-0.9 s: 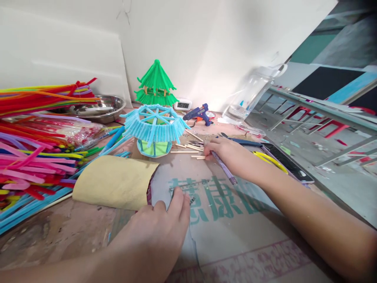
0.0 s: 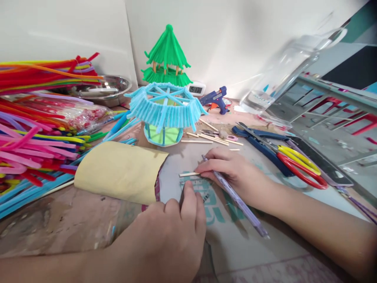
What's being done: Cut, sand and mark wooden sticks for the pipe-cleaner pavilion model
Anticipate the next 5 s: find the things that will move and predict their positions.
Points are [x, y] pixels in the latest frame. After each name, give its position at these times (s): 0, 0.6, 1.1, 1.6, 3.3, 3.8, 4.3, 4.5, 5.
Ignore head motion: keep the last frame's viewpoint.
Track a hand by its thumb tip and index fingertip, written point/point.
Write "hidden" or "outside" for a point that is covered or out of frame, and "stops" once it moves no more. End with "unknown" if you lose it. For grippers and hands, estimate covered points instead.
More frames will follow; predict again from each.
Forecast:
purple pen: [236, 197] [236, 205] [232, 205] [232, 207] [219, 192] [219, 190] [226, 200] [231, 209] [233, 209]
right hand: [204, 173]/[196, 176] [204, 177]/[195, 180] [203, 179]/[192, 181] [202, 179]/[194, 183] [206, 179]/[193, 184] [207, 177]/[191, 184] [207, 177]/[192, 182] stops

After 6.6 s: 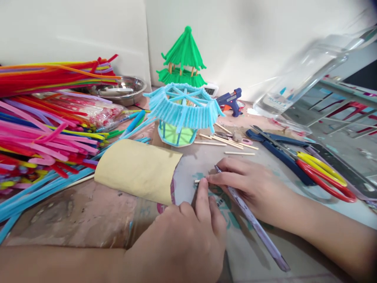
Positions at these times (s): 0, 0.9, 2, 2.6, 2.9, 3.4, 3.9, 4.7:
purple pen: [252, 218] [252, 218] [286, 185] [286, 187] [287, 186] [286, 187] [287, 187] [283, 186]
left hand: [209, 225]/[211, 203] [208, 221]/[209, 202] [196, 220]/[211, 202] [198, 219]/[210, 202] [196, 219]/[210, 202] [197, 220]/[211, 202] stops
right hand: [219, 182]/[208, 184] [218, 183]/[207, 185] [219, 175]/[236, 184] stops

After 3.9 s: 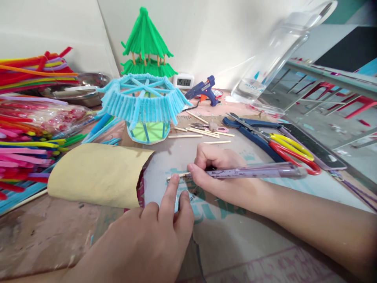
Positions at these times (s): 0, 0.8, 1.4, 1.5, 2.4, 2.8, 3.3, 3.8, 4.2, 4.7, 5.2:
purple pen: [250, 171] [247, 170] [246, 170] [236, 173] [249, 135] [243, 152] [230, 176] [221, 182] [265, 142] [251, 156] [219, 178]
short wooden stick: [181, 175] [181, 175] [187, 174] [185, 174] [186, 129] stops
short wooden stick: [217, 142] [217, 142] [217, 142] [217, 142] [217, 142] [211, 146] [185, 167] [181, 172] [206, 140] [197, 151] [181, 169]
left hand: [169, 218]/[187, 197] [170, 221]/[184, 195] [170, 224]/[183, 195] [167, 226]/[182, 194] [155, 217]/[185, 192] [154, 218]/[184, 192] [163, 219]/[186, 194] [169, 220]/[185, 192] [169, 224]/[184, 195] [162, 221]/[182, 191] [170, 219]/[183, 191]
right hand: [188, 168]/[204, 175] [188, 167]/[204, 174] [194, 160]/[194, 165] [199, 170]/[197, 169] [221, 124]/[215, 132] [229, 142]/[224, 149] [202, 170]/[197, 173] [193, 168]/[192, 172] [206, 143]/[207, 148] [200, 158]/[202, 157] [193, 168]/[189, 169]

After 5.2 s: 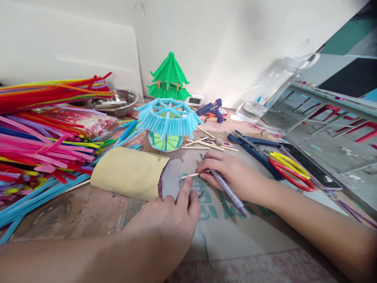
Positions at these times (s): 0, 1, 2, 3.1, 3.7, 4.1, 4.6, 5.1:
purple pen: [224, 185] [216, 182] [217, 183] [216, 184] stops
short wooden stick: [191, 175] [189, 170] [193, 166] [190, 169] stops
clear plastic ruler: [195, 190] [191, 181] [196, 183] stops
left hand: [182, 215]/[192, 194] [177, 206]/[197, 185] [163, 193]/[178, 183] [182, 209]/[197, 188] [183, 208]/[196, 190] [183, 211]/[195, 190] [177, 209]/[197, 191] [179, 212]/[198, 192]
right hand: [202, 175]/[199, 175] [198, 170]/[191, 169] [198, 168]/[193, 169] [201, 168]/[191, 171] stops

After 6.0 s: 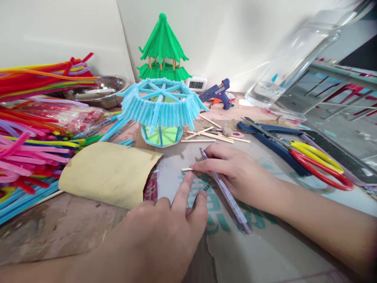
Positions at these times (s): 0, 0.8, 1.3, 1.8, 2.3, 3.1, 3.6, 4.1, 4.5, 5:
purple pen: [225, 190] [225, 190] [225, 191] [225, 191] [225, 191] [226, 191] [225, 191] [225, 191] [225, 191] [264, 171]
short wooden stick: [190, 169] [190, 169] [190, 169] [192, 167] [190, 168] [190, 168] [191, 169] [191, 168] [192, 168] [201, 167]
left hand: [179, 223]/[201, 193] [186, 227]/[197, 193] unknown
right hand: [204, 170]/[193, 171] [205, 169]/[192, 172] [205, 169]/[192, 170] [205, 170]/[191, 171] [204, 170]/[192, 171] [206, 170]/[192, 171] [206, 170]/[193, 171] [206, 170]/[192, 171] [206, 169]/[192, 171] [212, 155]/[212, 154]

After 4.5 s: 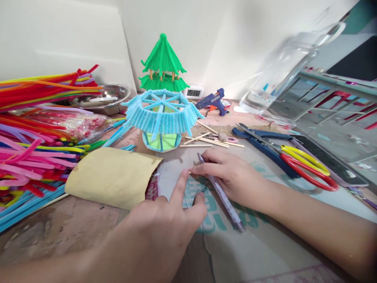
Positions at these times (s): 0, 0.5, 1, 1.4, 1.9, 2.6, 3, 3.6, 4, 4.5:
purple pen: [221, 193] [254, 173] [254, 168] [253, 171] [253, 172] [253, 171] [253, 171] [263, 171] [233, 182] [237, 176]
short wooden stick: [190, 171] [199, 171] [198, 171] [198, 171] [198, 171] [198, 171] [198, 171] [203, 170] [194, 170] [198, 166]
left hand: [180, 217]/[194, 197] [180, 224]/[197, 196] [177, 224]/[199, 196] [176, 225]/[198, 195] [175, 224]/[198, 197] [173, 223]/[197, 197] [175, 224]/[198, 197] [175, 222]/[196, 196] [173, 223]/[196, 198] [169, 228]/[195, 197]
right hand: [203, 172]/[190, 174] [209, 159]/[208, 158] [204, 164]/[217, 171] [204, 165]/[216, 173] [204, 165]/[216, 173] [203, 163]/[217, 171] [204, 164]/[217, 172] [211, 156]/[212, 160] [205, 165]/[204, 169] [209, 163]/[208, 165]

